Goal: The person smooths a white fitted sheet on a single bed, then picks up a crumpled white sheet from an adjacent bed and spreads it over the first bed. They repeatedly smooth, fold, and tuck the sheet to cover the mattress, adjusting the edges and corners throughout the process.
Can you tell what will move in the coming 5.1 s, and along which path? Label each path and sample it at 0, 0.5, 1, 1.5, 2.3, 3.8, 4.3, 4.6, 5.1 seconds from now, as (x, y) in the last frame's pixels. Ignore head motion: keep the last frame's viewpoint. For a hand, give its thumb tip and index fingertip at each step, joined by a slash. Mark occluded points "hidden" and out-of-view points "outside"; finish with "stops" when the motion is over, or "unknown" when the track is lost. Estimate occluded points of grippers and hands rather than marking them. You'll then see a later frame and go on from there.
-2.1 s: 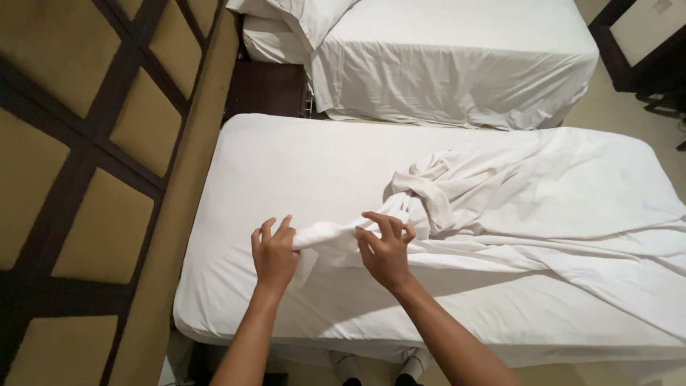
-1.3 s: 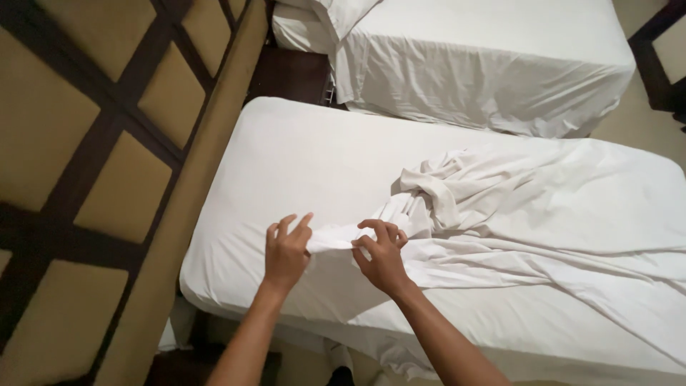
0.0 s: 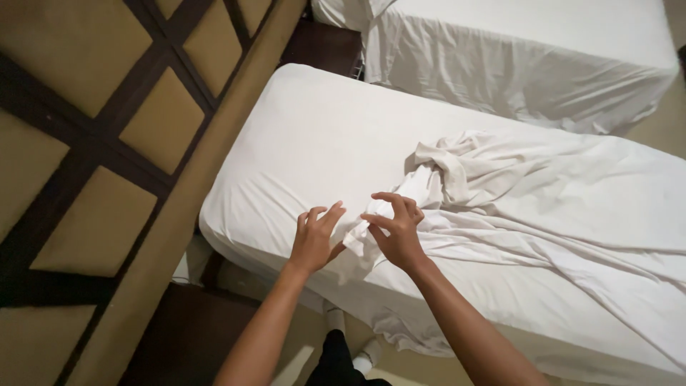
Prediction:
crumpled white sheet: (482, 209) (494, 215) (474, 201) (442, 189) (425, 175) (464, 196) (472, 198) (477, 202) (479, 199)
left hand: (347, 242)/(343, 209) (318, 203)/(329, 192) (310, 195)/(325, 182) (272, 195)/(286, 177) (300, 184)/(307, 177) (346, 201)/(353, 195) (360, 209)/(365, 201) (377, 217)/(391, 197) (354, 202)/(362, 196)
right hand: (372, 228)/(363, 219) (394, 251)/(384, 239) (376, 216)/(378, 194) (346, 177)/(345, 174) (345, 188)/(340, 167) (392, 231)/(396, 200) (410, 226)/(400, 211) (416, 238)/(406, 219) (397, 222)/(396, 206)

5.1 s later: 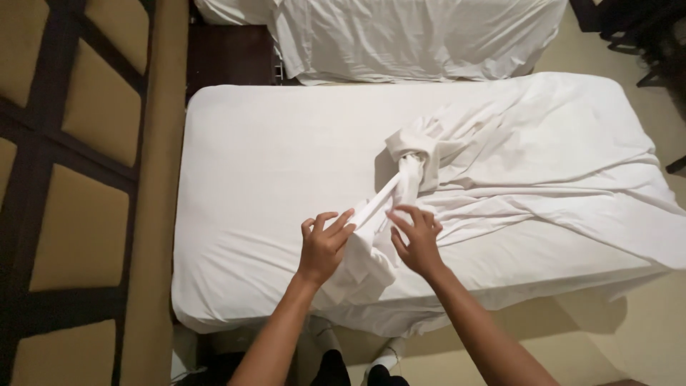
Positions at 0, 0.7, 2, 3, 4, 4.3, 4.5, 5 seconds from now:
crumpled white sheet: (472, 188) (458, 185) (430, 192) (416, 195) (422, 191) (433, 191) (443, 192) (459, 191)
left hand: (346, 236)/(352, 228) (332, 215)/(334, 203) (275, 230)/(281, 211) (297, 224)/(297, 218) (299, 247)/(301, 234) (341, 274)/(342, 261) (340, 257)/(341, 246) (355, 239)/(363, 226)
right hand: (394, 234)/(387, 219) (342, 208)/(335, 204) (308, 219)/(297, 207) (320, 216)/(316, 207) (329, 234)/(325, 229) (362, 225)/(359, 219) (385, 229)/(383, 224) (403, 244)/(404, 237)

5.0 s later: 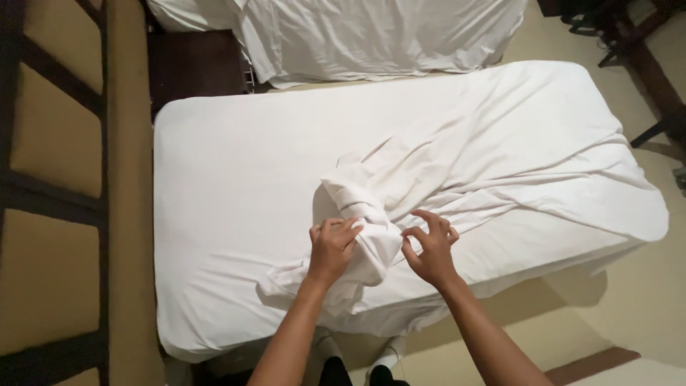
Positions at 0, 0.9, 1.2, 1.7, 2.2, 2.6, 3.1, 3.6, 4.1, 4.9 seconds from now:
crumpled white sheet: (456, 188) (464, 193) (468, 191) (470, 201) (472, 194) (467, 190) (475, 182) (492, 180) (495, 179) (480, 182)
left hand: (356, 243)/(364, 229) (373, 238)/(371, 211) (345, 223)/(350, 196) (331, 218)/(342, 204) (359, 228)/(366, 211) (373, 229)/(377, 213) (384, 206)/(384, 197) (396, 201)/(395, 187) (339, 204)/(330, 183) (378, 207)/(378, 194)
right hand: (404, 244)/(404, 237) (385, 253)/(377, 245) (397, 248)/(391, 243) (408, 247)/(407, 243) (393, 237)/(384, 221) (395, 227)/(390, 211) (390, 212)/(387, 200) (415, 200)/(411, 194) (434, 194)/(430, 190) (393, 211)/(385, 202)

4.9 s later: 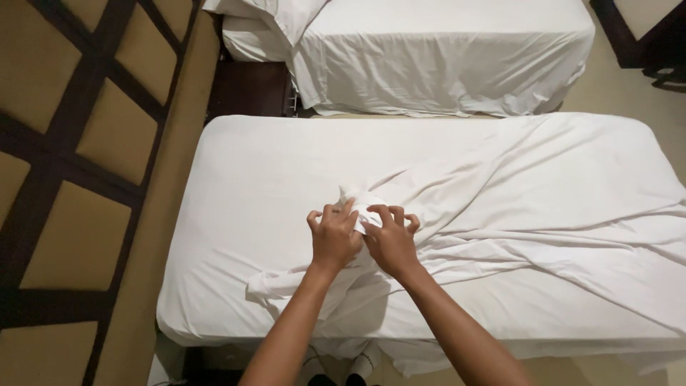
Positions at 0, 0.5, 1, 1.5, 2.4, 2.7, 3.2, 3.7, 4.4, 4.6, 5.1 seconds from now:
crumpled white sheet: (461, 225) (465, 226) (467, 223) (469, 226) (472, 225) (480, 224) (472, 221) (469, 216) (451, 219) (431, 218) (366, 209)
left hand: (354, 231)/(356, 219) (345, 222)/(341, 207) (333, 214)/(332, 204) (365, 223)/(367, 210) (364, 213)/(359, 196) (347, 206)/(346, 195) (379, 218)/(375, 209) (347, 206)/(350, 193) (264, 201)/(263, 180) (246, 199)/(243, 179) (214, 190)/(221, 175)
right hand: (367, 238)/(360, 227) (377, 240)/(369, 228) (391, 238)/(385, 227) (377, 238)/(378, 214) (399, 231)/(388, 217) (413, 227)/(405, 214) (388, 225)/(382, 217) (388, 228)/(381, 220) (382, 222)/(378, 218) (359, 224)/(355, 219) (288, 210)/(288, 185)

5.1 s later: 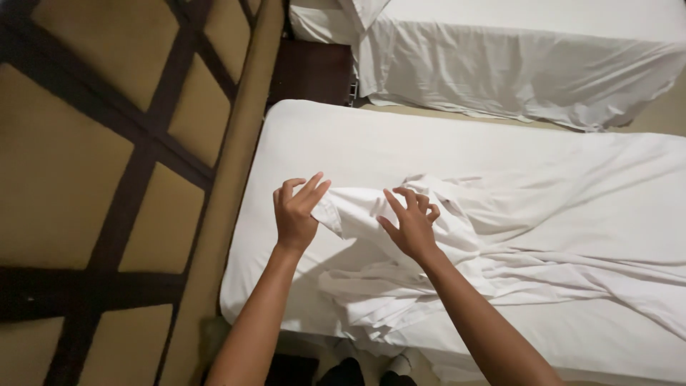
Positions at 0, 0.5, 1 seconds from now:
crumpled white sheet: (488, 241) (458, 234) (450, 227)
left hand: (317, 196)/(328, 181) (290, 186)/(290, 169) (323, 216)/(309, 194)
right hand: (381, 221)/(384, 195) (359, 200)/(356, 196) (315, 202)/(310, 197)

